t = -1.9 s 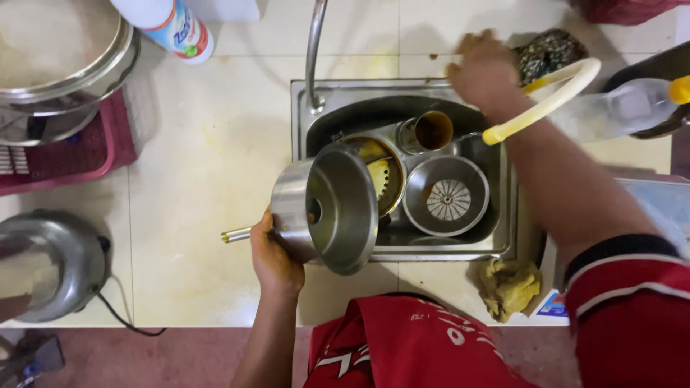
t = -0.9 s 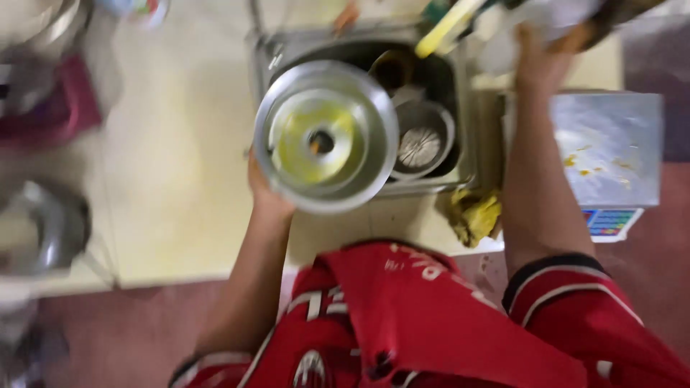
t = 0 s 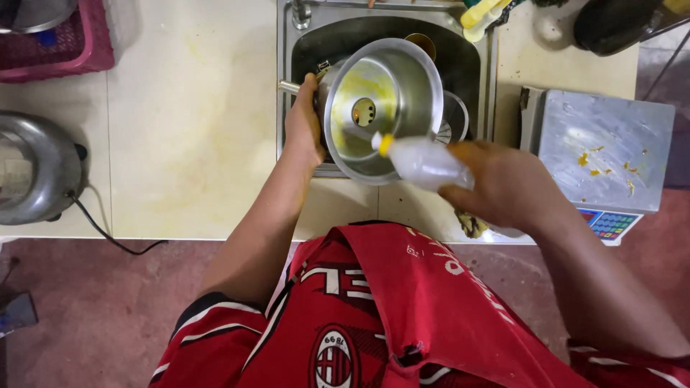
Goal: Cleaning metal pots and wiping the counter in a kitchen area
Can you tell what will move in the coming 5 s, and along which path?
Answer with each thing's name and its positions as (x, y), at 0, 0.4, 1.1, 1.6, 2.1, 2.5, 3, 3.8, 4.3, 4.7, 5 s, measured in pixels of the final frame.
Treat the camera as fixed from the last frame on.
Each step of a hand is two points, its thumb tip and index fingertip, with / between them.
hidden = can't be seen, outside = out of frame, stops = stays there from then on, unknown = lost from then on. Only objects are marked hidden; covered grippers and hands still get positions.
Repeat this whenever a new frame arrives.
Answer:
steel juicer bowl with spout: (377, 111) (381, 114) (375, 106) (359, 110) (350, 121) (347, 125) (350, 129) (355, 104) (401, 101) (408, 105) (405, 111)
clear plastic bottle with yellow cap: (442, 169) (448, 148) (465, 138) outside (571, 8) stops
small reddish mesh scrubber: (372, 3) (372, 3) (372, 3) (372, 3) (372, 3) (372, 3) (383, 1) (400, 78) (374, 64) stops
left hand: (313, 74)/(329, 88) (316, 75)/(339, 89) (308, 74)/(336, 78) (301, 82)/(327, 80) (292, 94)/(314, 95) (286, 98)/(306, 103) (287, 106)/(303, 112) (281, 78)/(309, 77) (325, 61)/(334, 78) (333, 67)/(339, 84) (338, 67)/(338, 86)
right hand: (446, 187)/(450, 150) (459, 170)/(464, 135) (467, 165)/(478, 119) (560, 12)/outside (498, 74)/(513, 60) (379, 5)/outside (377, 3)/outside (398, 66)/(400, 64) (377, 79)/(379, 67) (369, 90)/(370, 86) (372, 67)/(377, 61)

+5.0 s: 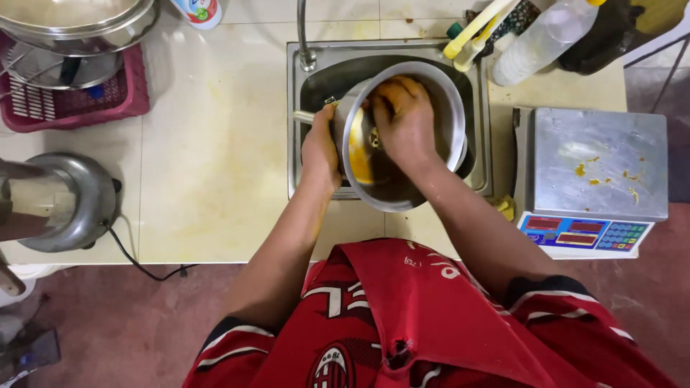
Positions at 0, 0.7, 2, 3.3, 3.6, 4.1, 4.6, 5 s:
steel juicer bowl with spout: (400, 135) (390, 114) (406, 129) (398, 118) (404, 114) (408, 128) (407, 129) (416, 130)
small reddish mesh scrubber: (372, 100) (393, 115) hidden (352, 129) (355, 132) (363, 122) (366, 96) hidden
left hand: (336, 100)/(340, 117) (327, 77)/(330, 91) (337, 94)/(343, 107) (328, 82)/(336, 99) (329, 78)/(335, 95) (337, 81)/(341, 106) (338, 85)/(337, 110) (345, 79)/(354, 97)
right hand: (368, 99)/(371, 93) (397, 116)/(397, 110) (365, 132)/(365, 124) (359, 164)/(360, 151) (362, 132)/(355, 110) (363, 143)/(355, 139) (365, 118)/(364, 110) (374, 115)/(374, 104)

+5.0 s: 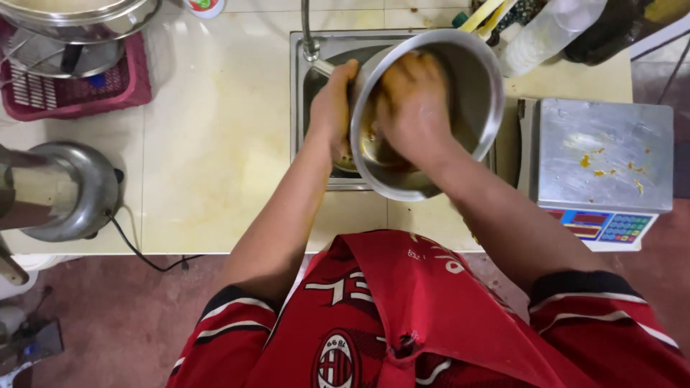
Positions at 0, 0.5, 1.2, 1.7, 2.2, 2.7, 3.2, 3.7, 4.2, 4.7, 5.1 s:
steel juicer bowl with spout: (423, 114) (428, 108) (419, 107) (407, 102) (413, 102) (393, 96) (397, 98) (389, 90) (405, 99) (403, 96) (417, 104)
small reddish mesh scrubber: hidden hidden (380, 94) (369, 139) (392, 74) (405, 98) (403, 115) (400, 59) (406, 45) (379, 61) (419, 98)
left hand: (352, 62)/(360, 81) (352, 52)/(368, 76) (346, 61)/(355, 80) (335, 63)/(343, 83) (338, 59)/(354, 75) (322, 56)/(333, 74) (327, 56)/(337, 77) (311, 61)/(307, 87) (324, 60)/(334, 66) (325, 59)/(334, 68) (341, 65)/(348, 82)
right hand: (381, 99)/(380, 88) (379, 117)/(387, 114) (383, 101)/(388, 91) (378, 142)/(367, 134) (392, 91)/(387, 88) (417, 136)/(407, 120) (413, 146)/(410, 133) (399, 114)/(396, 68) (374, 94)/(404, 41) (377, 104)/(376, 63) (365, 117)/(359, 92)

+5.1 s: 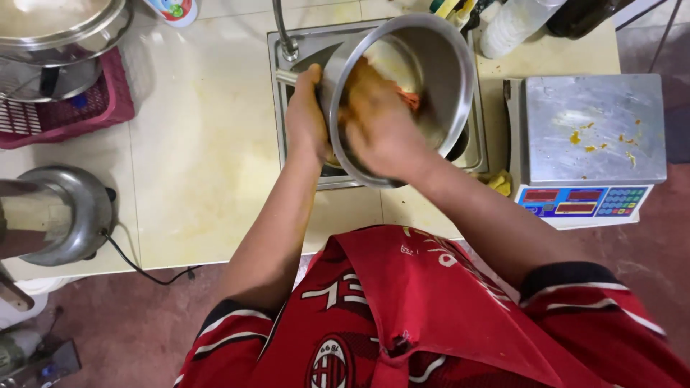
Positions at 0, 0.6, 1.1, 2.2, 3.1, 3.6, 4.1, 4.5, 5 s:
steel juicer bowl with spout: (397, 100) (392, 100) (375, 86) (379, 96) (386, 93) (395, 100) (372, 95) (384, 100) (391, 105)
small reddish mesh scrubber: (397, 95) (351, 72) (387, 61) (383, 122) (343, 120) (344, 122) (344, 144) (339, 139) (341, 86)
left hand: (316, 69)/(325, 85) (307, 69)/(316, 82) (290, 72)/(296, 84) (298, 61)/(310, 77) (301, 63)/(303, 80) (312, 61)/(312, 81) (292, 51)/(295, 74) (309, 61)/(314, 80) (313, 70)/(313, 87)
right hand: (344, 119)/(336, 95) (341, 119)/(338, 80) (341, 119)/(375, 64) (386, 135)/(392, 138) (347, 119)/(351, 110) (347, 126)/(351, 119) (359, 150)/(351, 148) (339, 149)/(328, 140) (337, 105)/(335, 90)

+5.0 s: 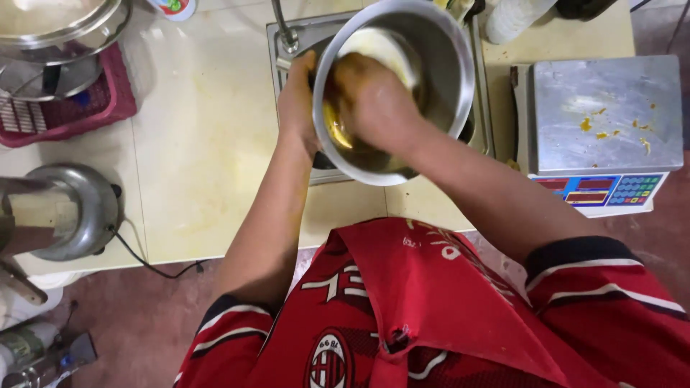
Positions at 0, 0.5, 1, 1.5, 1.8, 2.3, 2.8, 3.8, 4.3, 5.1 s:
steel juicer bowl with spout: (392, 92) (379, 83) (393, 87) (384, 88) (385, 88) (376, 89) (392, 93) (376, 78) (376, 77) (356, 78)
small reddish mesh scrubber: (341, 73) (340, 126) (346, 63) (333, 66) (340, 46) (338, 131) (346, 73) (349, 127) (365, 92) (388, 40)
left hand: (312, 58)/(311, 75) (300, 49)/(295, 71) (315, 49)/(324, 63) (306, 44)/(314, 61) (312, 46)/(315, 57) (301, 52)/(296, 71) (312, 44)/(318, 61) (295, 26)/(302, 59) (306, 26)/(303, 58) (286, 60)/(314, 44)
right hand: (337, 93)/(335, 78) (338, 136)/(335, 133) (348, 71)/(343, 52) (345, 88)/(333, 67) (347, 64)/(344, 63) (345, 147)/(347, 144) (351, 91)/(347, 84) (355, 127)/(353, 135) (343, 158)/(341, 131) (391, 117)/(366, 81)

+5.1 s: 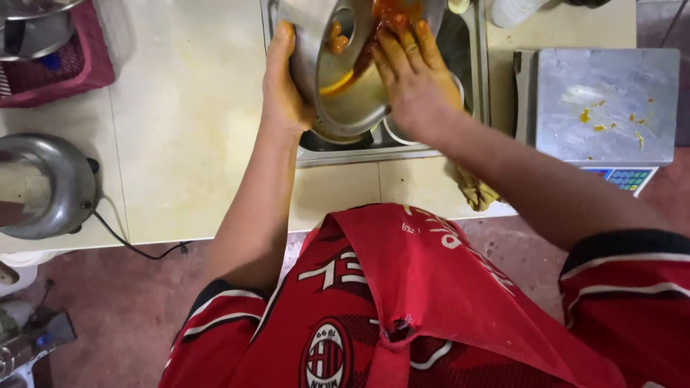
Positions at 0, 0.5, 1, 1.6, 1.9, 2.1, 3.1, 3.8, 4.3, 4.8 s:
steel juicer bowl with spout: (361, 54) (358, 44) (358, 37) (333, 29) (339, 54) (362, 76) (386, 44) (395, 60) (363, 52) (350, 43)
small reddish mesh scrubber: (395, 15) (342, 99) (343, 81) (405, 65) (432, 15) outside (318, 3) (352, 38) (376, 58) (362, 10)
left hand: (286, 29)/(317, 13) (293, 29)/(319, 23) (288, 28)/(321, 19) (240, 20)/(292, 8) (269, 43)/(311, 24) (283, 44)/(336, 34) (305, 26)/(343, 27) (310, 38)/(355, 46) (284, 38)/(330, 20) (270, 34)/(321, 16)
right hand: (393, 100)/(368, 59) (353, 133)/(345, 109) (345, 141)/(342, 83) (393, 76)/(393, 64) (419, 30)/(421, 5) outside (326, 24)/(320, 12) (340, 62)/(332, 56) (381, 55)/(380, 51) (338, 62)/(340, 23)

